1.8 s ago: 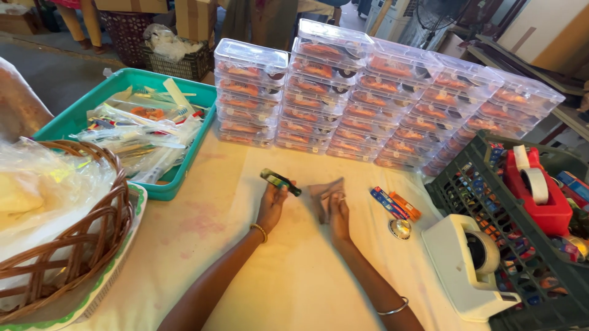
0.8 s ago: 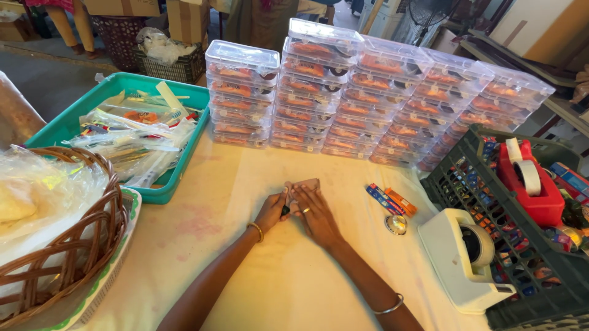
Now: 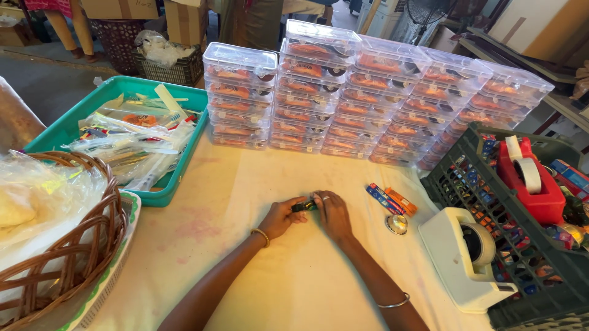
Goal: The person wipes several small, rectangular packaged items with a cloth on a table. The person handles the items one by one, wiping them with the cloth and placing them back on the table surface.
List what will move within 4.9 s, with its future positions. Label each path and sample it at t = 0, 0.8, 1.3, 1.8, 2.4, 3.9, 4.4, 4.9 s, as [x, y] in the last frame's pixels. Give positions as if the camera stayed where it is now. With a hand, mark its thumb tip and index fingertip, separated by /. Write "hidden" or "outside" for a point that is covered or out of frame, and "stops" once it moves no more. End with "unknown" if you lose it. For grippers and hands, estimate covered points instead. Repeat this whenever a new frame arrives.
small dark green bottle-shaped item: [305, 206] [296, 205] [309, 201] [307, 203] [295, 202] [308, 199] [293, 204] [291, 205]
pinkish-brown wiping cloth: [316, 200] [311, 201] [322, 194] [319, 196] [311, 199] [323, 195] [309, 202] [298, 208]
left hand: [302, 213]/[305, 199] [305, 213]/[292, 206] [303, 204]/[296, 205] [298, 200]/[294, 199] [298, 205]/[296, 204] [298, 207]/[300, 196] [294, 210]/[294, 199] [296, 198]/[296, 198]
right hand: [317, 198]/[316, 194] [311, 213]/[304, 201] [325, 200]/[326, 190] [321, 198]/[317, 192] [311, 206]/[307, 197] [332, 200]/[332, 195] [313, 205]/[308, 198] [301, 213]/[302, 200]

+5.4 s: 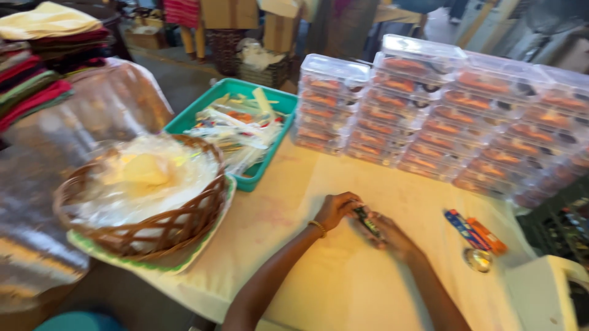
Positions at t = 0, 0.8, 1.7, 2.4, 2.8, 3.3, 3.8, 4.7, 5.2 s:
small dark green bottle-shaped item: [367, 223] [371, 202] [366, 199] [340, 183] [352, 200] [354, 204] [347, 203] [367, 201] [364, 180]
pinkish-brown wiping cloth: [375, 230] [382, 195] [379, 192] [349, 200] [362, 187] [361, 198] [358, 199] [376, 193] [388, 196]
left hand: [358, 203]/[360, 203] [353, 195]/[356, 192] [352, 195]/[351, 191] [339, 185]/[339, 181] [352, 191]/[355, 200] [355, 188]/[355, 196] [346, 185]/[349, 196] [359, 205]/[363, 195] [356, 191]/[355, 181]
right hand: [371, 214]/[366, 219] [387, 190]/[378, 198] [387, 188]/[386, 187] [358, 196]/[356, 189] [371, 192]/[372, 176] [357, 195]/[361, 190] [356, 197]/[360, 194] [383, 187]/[381, 193] [409, 197]/[395, 185]

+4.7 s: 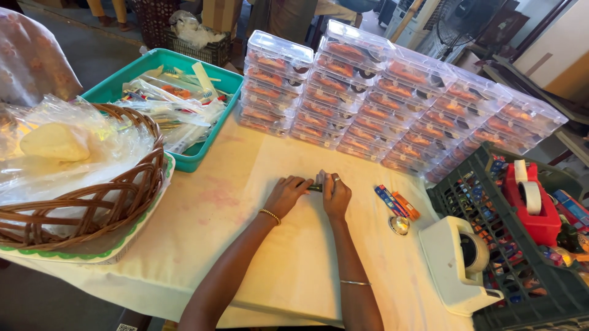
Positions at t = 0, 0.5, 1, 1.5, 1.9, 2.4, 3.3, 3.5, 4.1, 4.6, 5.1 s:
small dark green bottle-shaped item: [315, 188] [311, 167] [333, 186] [323, 184] [326, 194] [322, 192] [335, 201] [332, 198] [323, 174] [329, 197] [324, 189]
pinkish-brown wiping cloth: [322, 179] [333, 182] [326, 182] [331, 180] [347, 185] [342, 182] [358, 186] [355, 186] [323, 185] [356, 182] [352, 186]
left hand: [307, 192]/[311, 182] [304, 178]/[303, 168] [316, 206]/[327, 184] [311, 200]/[316, 184] [316, 193]/[320, 201] [320, 198]/[319, 194] [330, 211]/[328, 199] [322, 201]/[323, 201] [305, 186]/[306, 184] [313, 192]/[317, 203] [318, 194]/[318, 189]
right hand: [329, 173]/[327, 179] [352, 182]/[340, 172] [347, 181]/[334, 186] [323, 177]/[323, 178] [353, 178]/[342, 173] [340, 175]/[333, 179] [353, 177]/[352, 179] [356, 177]/[350, 179] [316, 181]/[312, 181] [358, 176]/[345, 175] [354, 180]/[342, 181]

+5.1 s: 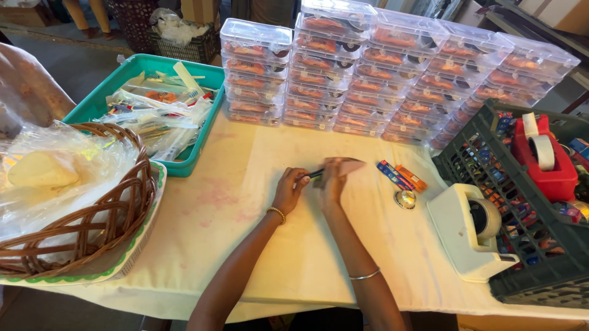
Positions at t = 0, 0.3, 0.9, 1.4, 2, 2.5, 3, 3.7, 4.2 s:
small dark green bottle-shaped item: [315, 174] [295, 178] [307, 176] [319, 180] [309, 149] [288, 170] [281, 172] [277, 166] [302, 172]
pinkish-brown wiping cloth: [342, 167] [317, 166] [333, 162] [346, 164] [312, 160] [299, 173] [290, 178] [289, 176] [320, 160]
left hand: [309, 180]/[309, 175] [295, 171]/[296, 173] [302, 177]/[306, 180] [309, 186]/[311, 186] [297, 182]/[292, 158] [283, 177]/[289, 160] [282, 178]/[283, 171] [278, 159]/[272, 168] [290, 174]/[291, 170]
right hand: [343, 161]/[332, 163] [307, 165]/[307, 162] [328, 159]/[317, 174] [341, 157]/[331, 166] [304, 162]/[310, 157] [305, 179]/[303, 161] [294, 185]/[291, 165] [281, 186]/[293, 167] [327, 154]/[318, 172]

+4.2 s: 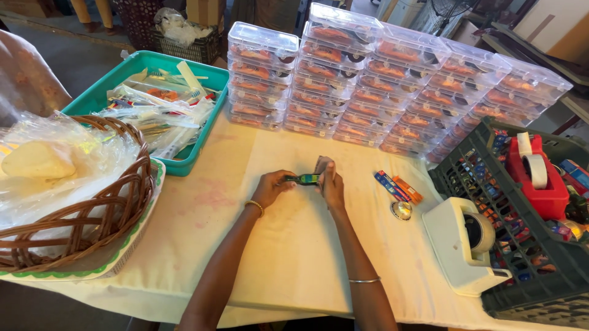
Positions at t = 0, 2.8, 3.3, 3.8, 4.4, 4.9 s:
small dark green bottle-shaped item: [305, 179] hidden [288, 184] [307, 186] [300, 185] [279, 179]
pinkish-brown wiping cloth: [323, 169] [272, 187] [279, 187] [328, 164] [326, 172] [305, 171]
right hand: [330, 163]/[320, 181] [275, 197]/[277, 186] [279, 197]/[287, 186] [327, 166]/[325, 169] [326, 167]/[319, 165] [300, 172]/[304, 177]

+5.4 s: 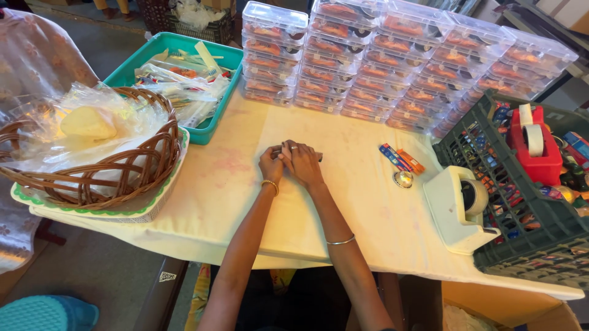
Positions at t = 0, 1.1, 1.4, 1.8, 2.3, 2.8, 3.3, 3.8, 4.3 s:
small dark green bottle-shaped item: [278, 152] [280, 152] [296, 132] [294, 139] [297, 147] [301, 155] [260, 135] [253, 140] [253, 140]
pinkish-brown wiping cloth: [308, 154] [288, 148] [301, 146] [304, 143] [301, 141] [313, 148] [369, 163] [329, 155] [321, 159]
blue and red rectangular pack: [396, 158] [396, 158] [396, 158] [396, 158] [396, 158] [396, 158] [388, 148] [318, 153] [305, 161]
left hand: [283, 149]/[281, 147] [276, 140]/[276, 135] [295, 154]/[296, 145] [299, 159]/[293, 138] [292, 149]/[295, 145] [297, 148]/[302, 146] [261, 145]/[260, 134] [281, 152]/[281, 137] [296, 168]/[301, 155]
right hand: [284, 152]/[290, 141] [286, 151]/[291, 145] [299, 144]/[310, 136] [303, 141]/[307, 139] [299, 145]/[305, 137] [315, 136]/[314, 144] [378, 151]/[396, 145] [330, 159]/[331, 153] [315, 166]/[324, 148]

